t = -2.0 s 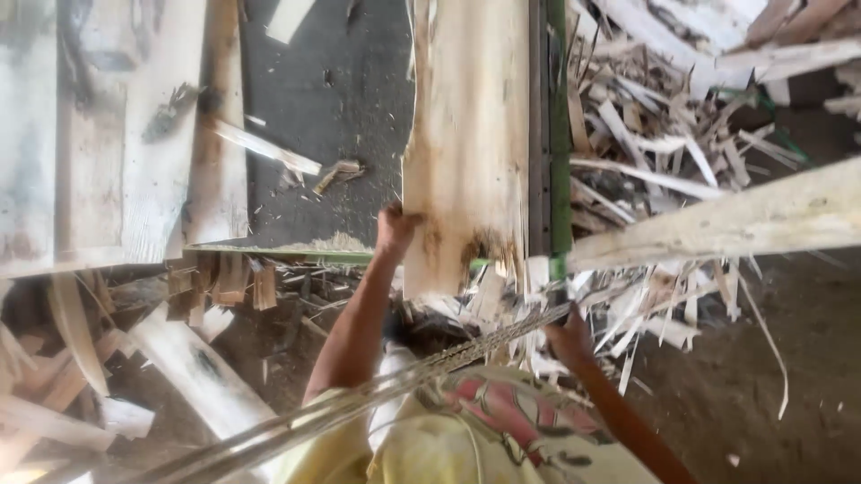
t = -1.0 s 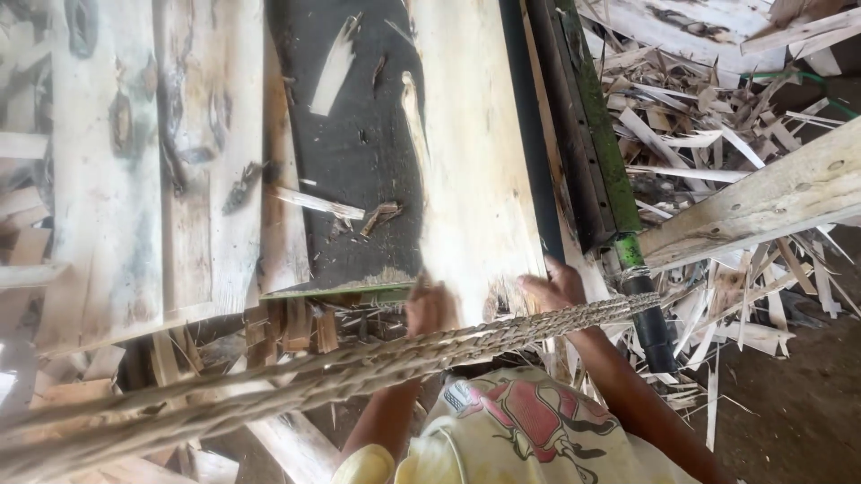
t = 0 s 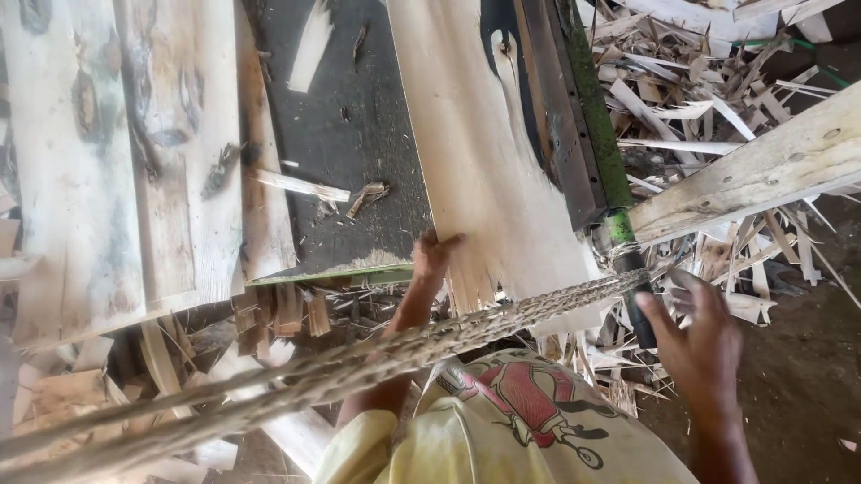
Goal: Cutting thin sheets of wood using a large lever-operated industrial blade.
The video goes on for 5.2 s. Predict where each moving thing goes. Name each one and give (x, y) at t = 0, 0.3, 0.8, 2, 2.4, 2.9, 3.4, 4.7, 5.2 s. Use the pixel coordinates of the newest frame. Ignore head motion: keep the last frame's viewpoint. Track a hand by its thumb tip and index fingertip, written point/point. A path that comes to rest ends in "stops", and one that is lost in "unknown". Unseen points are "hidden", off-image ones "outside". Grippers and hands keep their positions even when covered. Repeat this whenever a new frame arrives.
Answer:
thin pale wood veneer sheet: (482, 168) (478, 162) (480, 170) (488, 164) (477, 159) (460, 162) (461, 170) (454, 138) (419, 133)
green lever blade with black handle: (603, 155) (605, 152) (590, 150) (559, 171) (562, 166) (585, 168) (596, 165) stops
left hand: (461, 236)/(460, 231) (452, 245)/(455, 240) (441, 255)/(456, 260) (479, 223)/(473, 221) (466, 207)/(460, 205) (442, 208)/(441, 204) (447, 211)/(447, 215) (453, 189)/(448, 182) (420, 152)/(420, 150)
right hand: (645, 298)/(675, 279) (609, 302)/(617, 272) (609, 303)/(615, 269) (572, 313)/(585, 283) (581, 300)/(599, 271) (637, 280)/(601, 274) (521, 320)/(519, 308) (526, 331)/(538, 334) (550, 322)/(554, 302)

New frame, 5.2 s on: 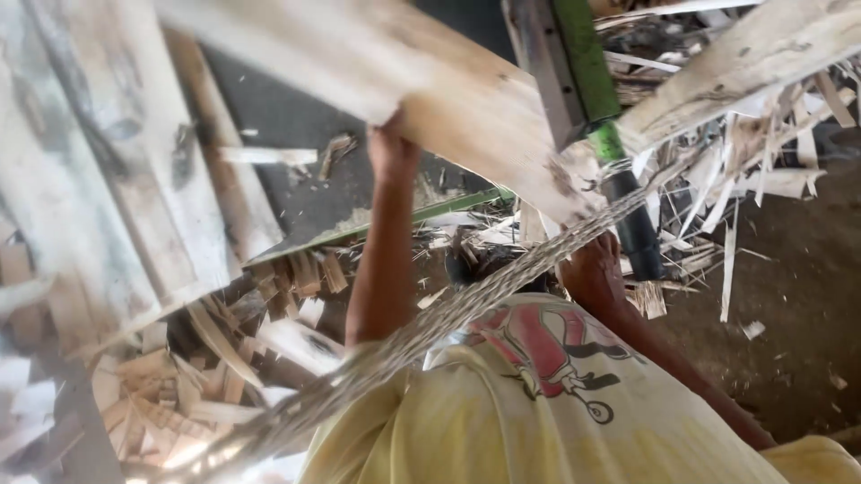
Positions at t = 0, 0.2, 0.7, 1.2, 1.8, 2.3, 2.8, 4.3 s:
thin pale wood veneer sheet: (390, 78) (315, 71) (305, 166) (297, 159) (313, 168) (301, 174) (293, 136) (281, 111)
green lever blade with black handle: (589, 87) (589, 87) (599, 108) (595, 95) (578, 111) (568, 111) (601, 73) (608, 67)
left hand: (395, 101)/(396, 98) (371, 132)/(361, 138) (377, 165)/(379, 164) (400, 148)/(394, 148) (406, 155)/(408, 153) (404, 156)/(404, 158) (394, 174)/(392, 190) (281, 224)/(276, 201)
right hand: (561, 268)/(564, 245) (571, 255)/(572, 224) (613, 251)/(624, 205) (615, 242)/(625, 193) (591, 248)/(612, 220) (586, 247)/(614, 218) (638, 227)/(646, 215) (529, 253)/(525, 257)

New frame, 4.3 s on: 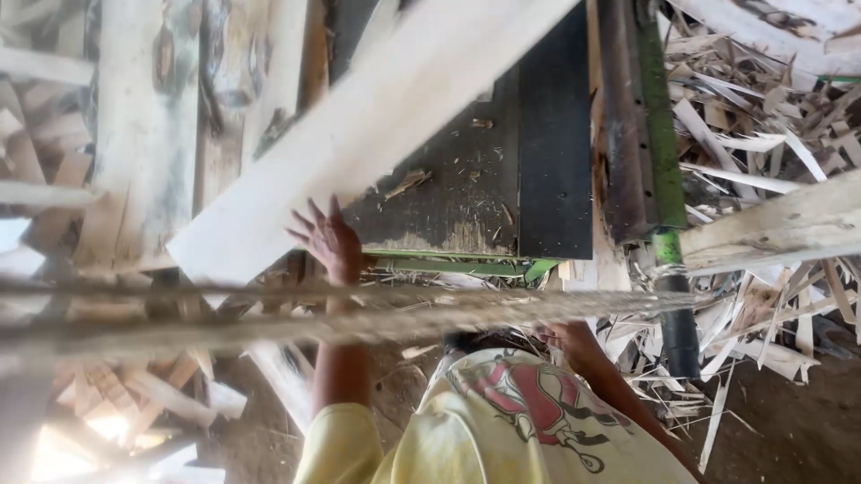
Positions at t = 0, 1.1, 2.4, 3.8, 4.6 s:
thin pale wood veneer sheet: (370, 121) (274, 162) (398, 144) (456, 175) hidden
green lever blade with black handle: (659, 175) (654, 177) (614, 182) (667, 143) (667, 143)
left hand: (330, 216)/(333, 195) (307, 187)/(309, 187) (404, 166)/(407, 169) (430, 284)/(430, 275) (417, 30)/outside
right hand: (546, 317)/(538, 321) (655, 328)/(660, 285) (594, 311)/(610, 299) (509, 324)/(523, 304) (497, 53)/(504, 42)

